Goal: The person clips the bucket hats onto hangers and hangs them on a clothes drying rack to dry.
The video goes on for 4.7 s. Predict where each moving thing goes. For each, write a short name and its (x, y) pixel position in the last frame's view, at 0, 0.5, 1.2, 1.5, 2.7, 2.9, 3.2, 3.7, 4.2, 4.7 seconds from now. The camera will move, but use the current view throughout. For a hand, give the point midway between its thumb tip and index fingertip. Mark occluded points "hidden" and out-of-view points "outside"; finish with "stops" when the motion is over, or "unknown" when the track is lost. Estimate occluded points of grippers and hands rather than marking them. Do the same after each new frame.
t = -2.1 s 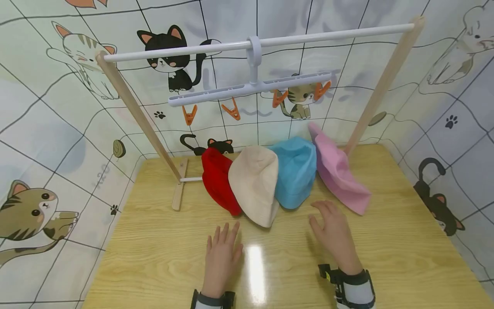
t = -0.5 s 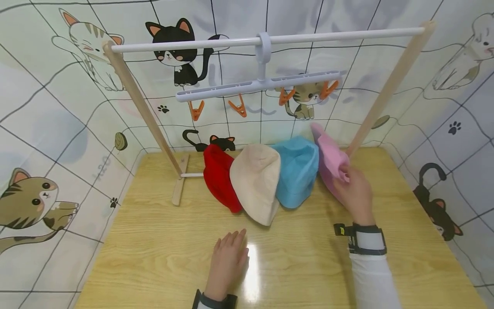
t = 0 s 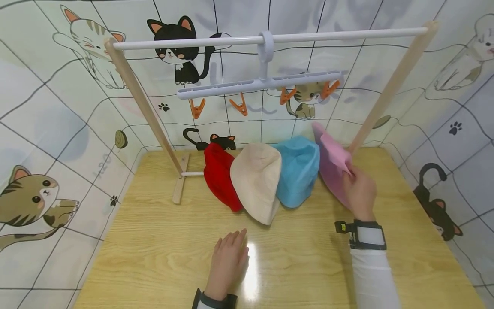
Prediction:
pink bucket hat: (333, 165) (340, 171) (348, 176) (360, 183) (373, 182) (374, 180) (374, 175) (372, 165) (362, 160) (353, 153)
left hand: (250, 240) (251, 240) (251, 241) (254, 242) (266, 224) (271, 220) (280, 216) (291, 210) (289, 197) (285, 186)
right hand: (350, 168) (360, 165) (376, 163) (386, 164) (407, 156) (409, 153) (410, 146) (411, 136) (395, 129) (384, 124)

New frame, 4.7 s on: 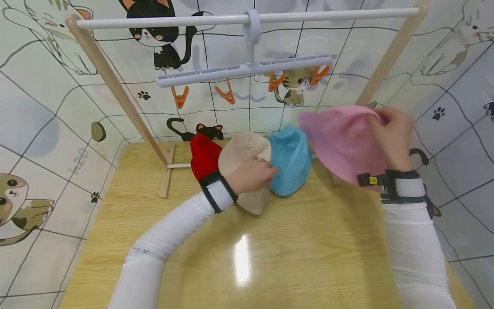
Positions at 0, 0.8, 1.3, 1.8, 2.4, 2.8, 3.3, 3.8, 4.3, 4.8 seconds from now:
pink bucket hat: (343, 142) (331, 139) (324, 135) (324, 133) (322, 135) (322, 135) (322, 152) (321, 152) (324, 146) (324, 141)
left hand: (275, 177) (283, 144) (289, 118) (305, 104) (330, 68) (337, 73) (341, 75) (342, 81) (340, 81) (339, 78)
right hand: (373, 111) (351, 109) (341, 105) (337, 103) (333, 103) (328, 102) (329, 109) (330, 106) (332, 101) (337, 99)

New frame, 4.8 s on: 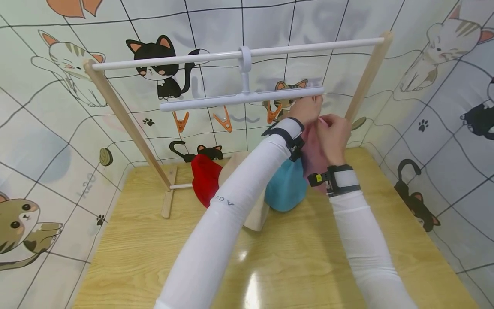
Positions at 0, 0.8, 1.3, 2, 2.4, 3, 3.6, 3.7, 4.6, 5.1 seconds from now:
pink bucket hat: (313, 154) (306, 152) (308, 151) (310, 159) (305, 166) (299, 168) stops
white hanger with orange clips: (245, 98) (245, 98) (245, 97) (247, 95) (246, 88) stops
left hand: (323, 97) (319, 98) (323, 98) (313, 123) (306, 133) (287, 148) (289, 159) (294, 159) (294, 156) (290, 151)
right hand: (323, 116) (322, 110) (321, 111) (320, 121) (318, 128) (291, 159) (294, 178) (296, 185) (312, 206) (313, 206)

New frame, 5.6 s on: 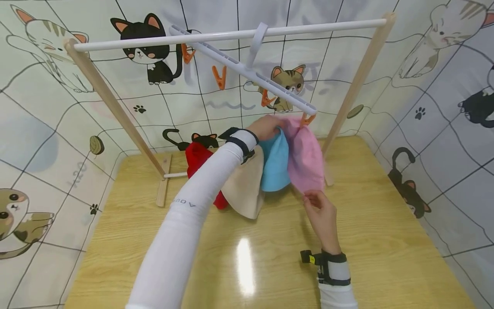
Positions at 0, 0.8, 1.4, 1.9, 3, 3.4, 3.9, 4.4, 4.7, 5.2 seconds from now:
blue bucket hat: (276, 161) (271, 151) (262, 139) (251, 134) (226, 124) (230, 132) (238, 142) (240, 148) (242, 151) (245, 155)
left hand: (284, 131) (268, 117) (255, 106) (239, 103) (226, 83) (231, 95) (241, 109) (247, 120) (250, 127) (254, 133)
right hand: (309, 197) (310, 197) (306, 199) (304, 199) (298, 194) (293, 173) (281, 145) (276, 126) (273, 113) (267, 98)

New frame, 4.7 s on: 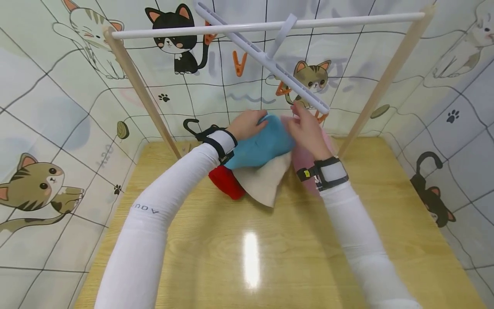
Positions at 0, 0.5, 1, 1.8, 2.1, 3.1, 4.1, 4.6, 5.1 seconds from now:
blue bucket hat: (261, 144) (264, 149) (263, 150) (266, 150) (266, 151) (267, 150) (267, 151) (269, 151) (272, 152)
white hanger with orange clips: (267, 61) (267, 61) (267, 61) (265, 67) (264, 68) (267, 71) stops
left hand: (271, 121) (274, 128) (274, 130) (275, 121) (279, 121) (281, 116) (279, 114) (282, 106) (288, 109)
right hand: (295, 108) (290, 93) (293, 90) (289, 95) (290, 95) (286, 95) (287, 94) (288, 93) (295, 97)

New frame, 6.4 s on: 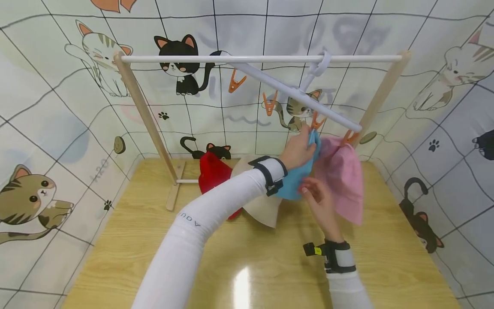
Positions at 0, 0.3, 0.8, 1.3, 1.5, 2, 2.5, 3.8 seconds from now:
blue bucket hat: (299, 172) (297, 172) (294, 166) (294, 163) stops
beige bucket hat: (259, 199) (259, 199) (259, 199) (259, 199) (259, 199) (259, 199) (248, 184) (237, 187)
left hand: (316, 137) (314, 142) (299, 158) (287, 168) (286, 175) (286, 184) (280, 190) (262, 202)
right hand: (305, 185) (296, 200) (290, 213) (291, 220) (292, 222) (295, 224) (296, 227) (292, 230)

